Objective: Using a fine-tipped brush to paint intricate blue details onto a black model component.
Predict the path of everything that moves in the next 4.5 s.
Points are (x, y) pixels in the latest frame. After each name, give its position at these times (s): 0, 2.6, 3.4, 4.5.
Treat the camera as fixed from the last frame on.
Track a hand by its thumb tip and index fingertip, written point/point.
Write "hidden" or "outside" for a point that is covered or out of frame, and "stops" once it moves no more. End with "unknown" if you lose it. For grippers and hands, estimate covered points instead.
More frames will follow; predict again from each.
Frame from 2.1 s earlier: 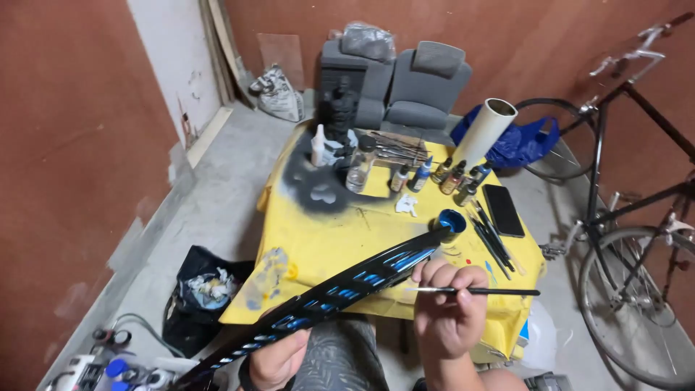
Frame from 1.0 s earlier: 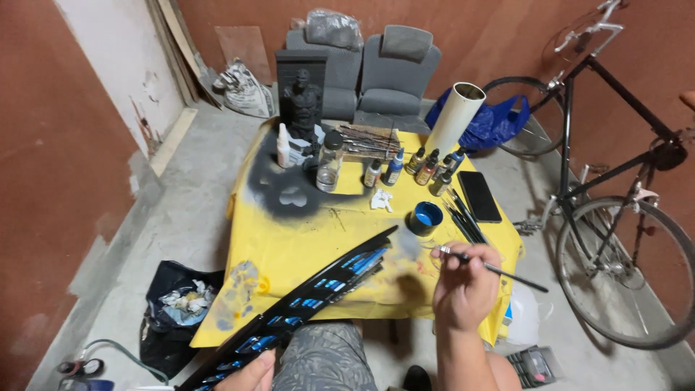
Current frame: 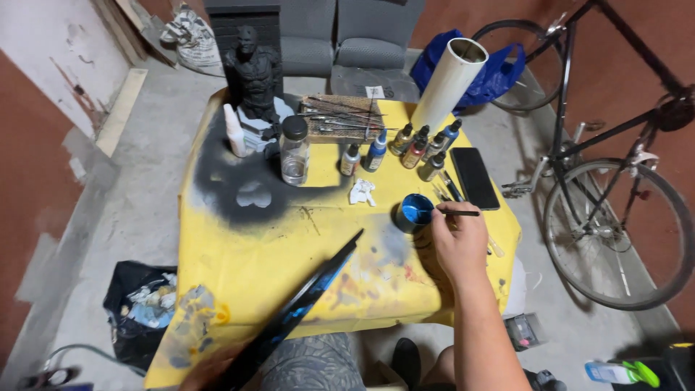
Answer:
fine-tipped black paintbrush: (450, 212) (383, 269) (371, 285) (369, 283)
right hand: (438, 212)/(438, 210) (347, 267)/(344, 265) (334, 285)/(331, 283) (332, 284)/(329, 284)

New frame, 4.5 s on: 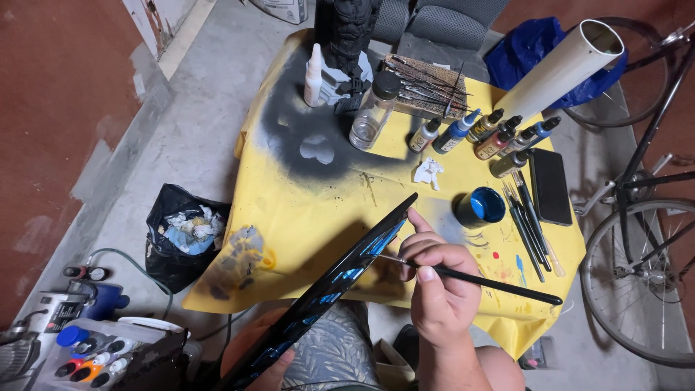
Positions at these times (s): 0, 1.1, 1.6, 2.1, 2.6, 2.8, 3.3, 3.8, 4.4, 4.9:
left hand: (292, 350)/(300, 324) (292, 349)/(298, 318) (292, 349)/(296, 315) (293, 350)/(297, 316) (292, 349)/(297, 318) (293, 350)/(297, 317) (291, 350)/(292, 319) (292, 349)/(290, 318) (293, 350)/(289, 312) (294, 345)/(290, 309)

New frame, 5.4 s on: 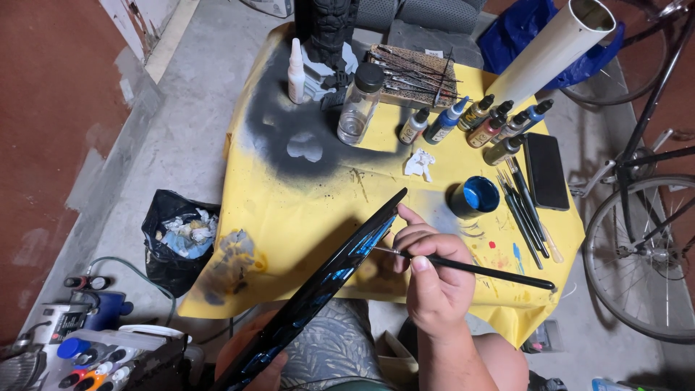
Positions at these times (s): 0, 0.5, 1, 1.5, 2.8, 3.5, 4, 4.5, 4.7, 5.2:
black wing-shaped model part with blue details: (304, 303) (304, 303) (304, 303) (304, 304) (305, 303) (288, 296) (285, 284) (281, 268) (276, 274) (278, 286)
fine-tipped black paintbrush: (463, 266) (462, 266) (464, 264) (466, 262) (469, 261) (476, 255) (584, 243) (525, 197) (521, 199) (562, 243)
left hand: (283, 351)/(282, 319) (284, 354)/(281, 321) (282, 351)/(284, 323) (282, 352)/(284, 320) (283, 353)/(283, 324) (272, 338)/(264, 320) unknown
right hand: (419, 257)/(413, 256) (419, 258)/(413, 257) (421, 255)/(416, 253) (422, 252)/(419, 250) (426, 250)/(423, 248) (432, 245)/(427, 243) (557, 224)/(561, 218) (507, 195)/(507, 192) (503, 196)/(503, 194) (534, 233)/(540, 225)

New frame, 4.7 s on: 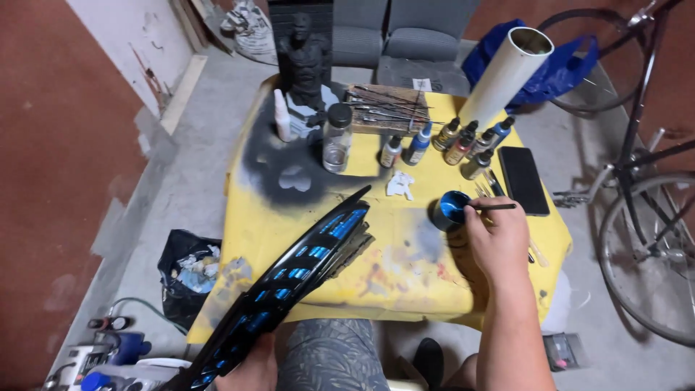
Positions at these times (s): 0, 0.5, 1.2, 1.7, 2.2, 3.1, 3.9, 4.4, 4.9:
black wing-shaped model part with blue details: (271, 295) (277, 309) (261, 338) (282, 327) (284, 340) (279, 349) (285, 354) (280, 357) (285, 353)
fine-tipped black paintbrush: (486, 207) (516, 243) (406, 313) (412, 310) (425, 316) (386, 349) (373, 369) (357, 376) (358, 376)
left hand: (270, 328)/(227, 316) (285, 339)/(255, 315) (273, 348)/(270, 335) (281, 354)/(281, 329) (288, 356)/(280, 337) (294, 361)/(278, 336) (298, 367)/(284, 346) (293, 370)/(282, 353) (300, 366)/(283, 347)
right hand: (470, 207)/(470, 205) (492, 237)/(495, 229) (381, 314)/(385, 303) (389, 309)/(389, 300) (404, 319)/(402, 309) (362, 346)/(361, 332) (346, 357)/(344, 355) (332, 365)/(329, 358) (331, 361)/(326, 354)

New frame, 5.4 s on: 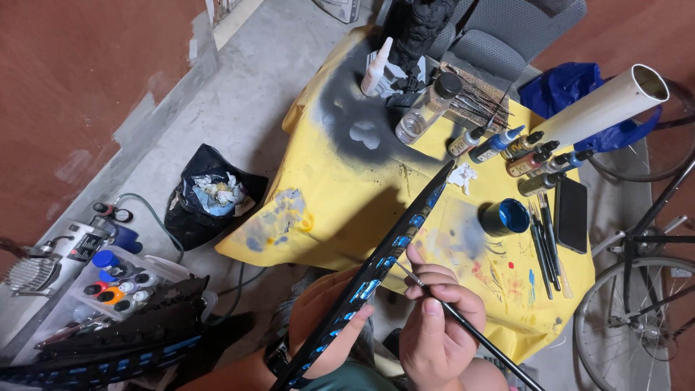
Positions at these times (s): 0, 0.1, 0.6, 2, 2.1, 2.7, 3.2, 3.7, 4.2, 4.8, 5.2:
black wing-shaped model part with blue details: (363, 287) (362, 287) (362, 287) (362, 286) (362, 286) (361, 286) (361, 286) (350, 268) stops
fine-tipped black paintbrush: (466, 325) (466, 325) (465, 325) (463, 325) (463, 325) (463, 325) (464, 325) (470, 304) stops
left hand: (369, 305)/(366, 287) (369, 304)/(368, 293) (370, 303)/(365, 287) (369, 305)/(364, 285) (369, 305)/(365, 288) (367, 304)/(365, 283) (367, 304)/(364, 282) (367, 295)/(352, 272) (372, 296)/(360, 272) stops
right hand: (433, 303)/(433, 296) (432, 303)/(433, 296) (431, 304)/(431, 295) (428, 302)/(430, 295) (429, 302)/(430, 295) (430, 303)/(430, 295) (430, 303)/(432, 295) (436, 285)/(434, 278) (433, 283)/(433, 276) stops

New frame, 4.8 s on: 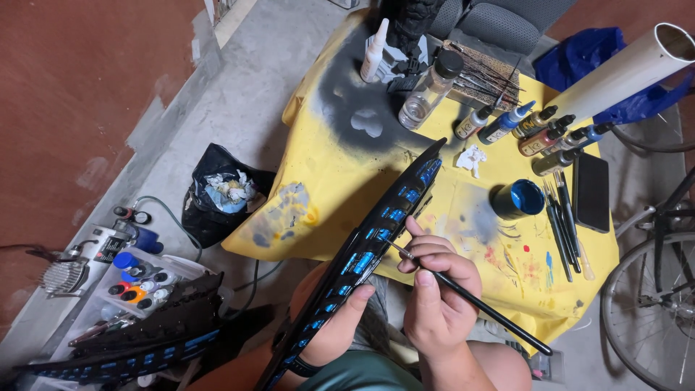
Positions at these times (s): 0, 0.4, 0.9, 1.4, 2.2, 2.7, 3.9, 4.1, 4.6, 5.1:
black wing-shaped model part with blue details: (352, 262) (353, 262) (354, 260) (339, 251) (330, 246) (346, 233) (383, 289) stops
fine-tipped black paintbrush: (467, 295) (468, 296) (472, 292) (477, 289) (454, 293) (533, 313) (500, 336) (490, 339) (479, 340) (477, 339)
left hand: (371, 289)/(358, 268) (370, 289)/(359, 269) (370, 289)/(357, 266) (352, 276)/(338, 250) (337, 264)/(333, 238) (318, 251)/(330, 243) (361, 272)/(347, 278) (362, 272)/(347, 280) (359, 271)/(342, 274) (361, 271)/(345, 280)
right hand: (426, 274)/(425, 267) (427, 273)/(425, 267) (432, 272)/(432, 265) (440, 274)/(434, 264) (420, 278)/(417, 271) (531, 322)/(527, 303) (467, 320)/(462, 310) (458, 321)/(453, 311) (442, 321)/(444, 308) (441, 322)/(442, 306)

